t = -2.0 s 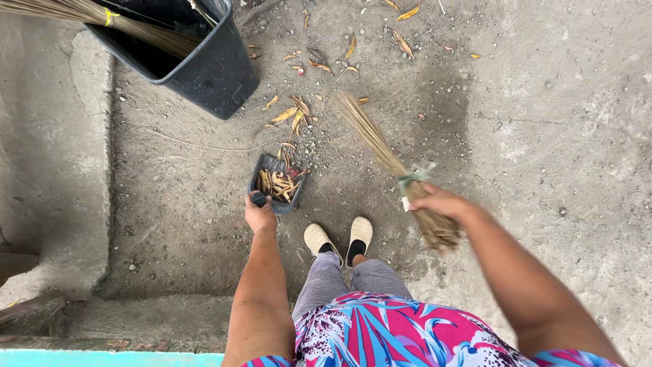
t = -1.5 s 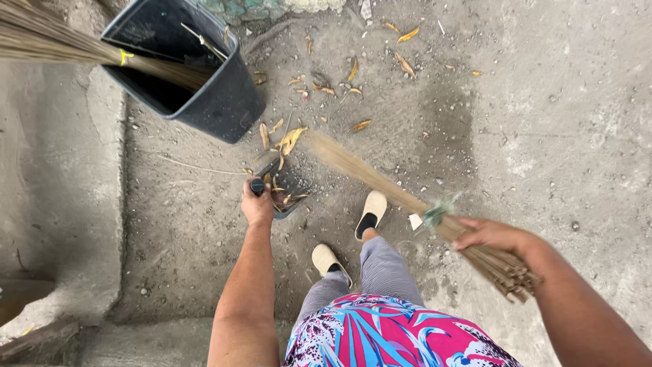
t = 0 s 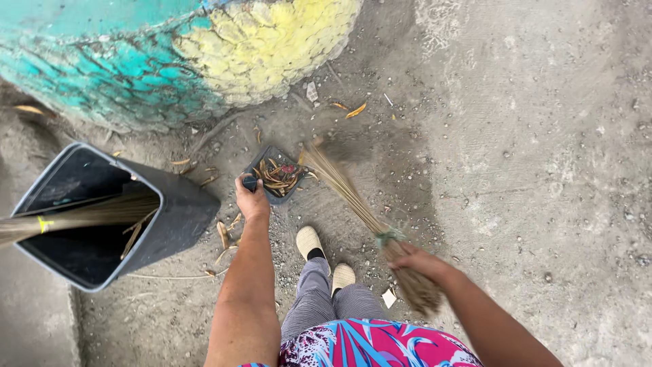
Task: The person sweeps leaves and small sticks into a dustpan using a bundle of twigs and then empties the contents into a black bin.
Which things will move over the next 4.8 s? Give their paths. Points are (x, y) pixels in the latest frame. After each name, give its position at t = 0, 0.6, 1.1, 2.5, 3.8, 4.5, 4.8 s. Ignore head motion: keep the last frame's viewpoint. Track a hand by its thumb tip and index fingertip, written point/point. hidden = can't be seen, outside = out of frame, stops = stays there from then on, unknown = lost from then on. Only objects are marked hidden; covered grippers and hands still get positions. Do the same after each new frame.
twig broom tied with green string: (375, 228) (382, 166) (417, 133) (387, 235) (326, 216) (215, 155) (278, 176)
dark gray long-handled dustpan: (273, 176) (274, 164) (277, 159) (295, 297) (263, 310) (253, 302) (253, 303)
pile of dry leaves and small sticks: (277, 175) (278, 164) (281, 155) (294, 292) (263, 306) (252, 298) (252, 299)
left hand: (260, 182)/(249, 178) (265, 176)/(254, 172) (268, 167)/(257, 165) (301, 305)/(291, 312) (275, 328)/(267, 337) (273, 317)/(265, 325) (274, 318)/(266, 327)
right hand: (393, 266)/(394, 246) (377, 196)/(378, 190) (445, 161)/(437, 144) (436, 242)/(413, 219) (361, 226)/(349, 215) (257, 163)/(236, 141) (315, 180)/(297, 171)

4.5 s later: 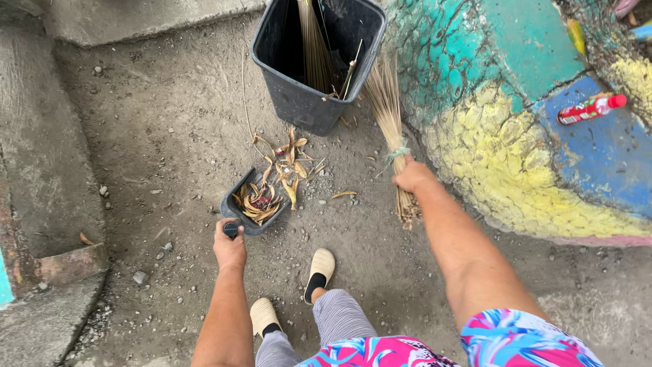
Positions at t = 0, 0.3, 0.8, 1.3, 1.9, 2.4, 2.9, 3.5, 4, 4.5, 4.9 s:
twig broom tied with green string: (394, 141) (382, 205) (403, 281) (283, 316) (382, 219) (343, 274) (280, 170) (310, 279) (273, 297) (245, 261) (255, 293)
dark gray long-handled dustpan: (254, 204) (253, 204) (227, 221) (204, 248) (210, 241) (214, 236) (208, 236) (202, 244) (198, 260) (198, 269) (192, 275)
pile of dry leaves and small sticks: (258, 202) (257, 202) (232, 219) (207, 246) (213, 237) (217, 230) (210, 229) (205, 232) (201, 250) (201, 261) (193, 269)
left hand: (242, 228)/(233, 222) (241, 229)/(232, 224) (199, 237)/(188, 231) (192, 265)/(180, 258) (195, 259)/(184, 253) (202, 258)/(191, 251) (202, 261)/(190, 255) (204, 257)/(191, 255) (187, 275)/(174, 273) (181, 291)/(169, 291) (180, 293)/(168, 293)
right hand: (395, 184)/(410, 157) (389, 244)/(390, 221) (413, 331)/(421, 305) outside/(295, 339) (374, 250)/(386, 238) (357, 321)/(367, 284) (293, 206)/(301, 178) (335, 327)/(342, 285) (285, 346)/(292, 308) (264, 306)/(278, 260) (276, 335)/(278, 291)

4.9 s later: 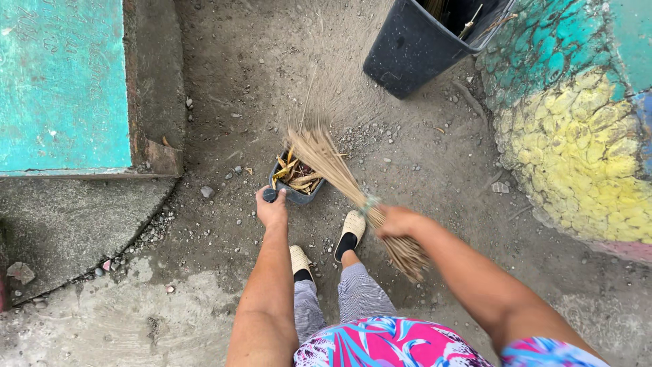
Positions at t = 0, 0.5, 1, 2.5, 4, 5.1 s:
twig broom tied with green string: (361, 200) (383, 218) (359, 281) outside outside outside
dark gray long-handled dustpan: (296, 176) (299, 182) (308, 203) outside outside outside
pile of dry leaves and small sticks: (298, 171) (304, 175) (308, 195) outside outside outside
left hand: (284, 190)/(271, 188) (289, 193)/(279, 189) (304, 211)/(300, 206) (605, 354)/(610, 349) outside outside
right hand: (379, 238)/(378, 205) (382, 250)/(386, 235) (370, 338)/(380, 298) outside outside outside

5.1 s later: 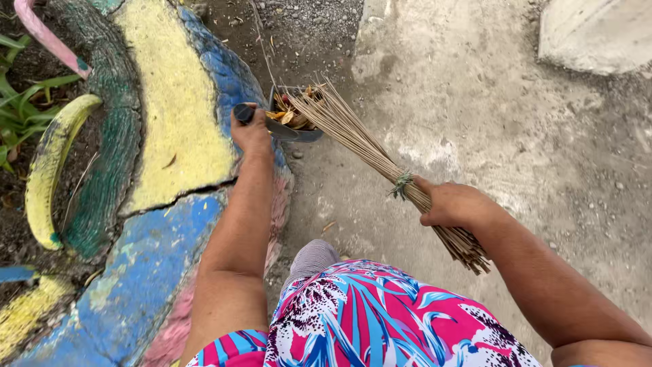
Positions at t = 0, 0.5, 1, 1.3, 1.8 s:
twig broom tied with green string: (389, 173) (361, 38) outside outside outside
dark gray long-handled dustpan: (293, 115) (273, 13) outside outside outside
pile of dry leaves and small sticks: (293, 108) (274, 6) outside outside outside
left hand: (262, 111)/(254, 106) outside outside outside outside
right hand: (425, 223)/(417, 175) (394, 73)/(383, 40) outside outside outside

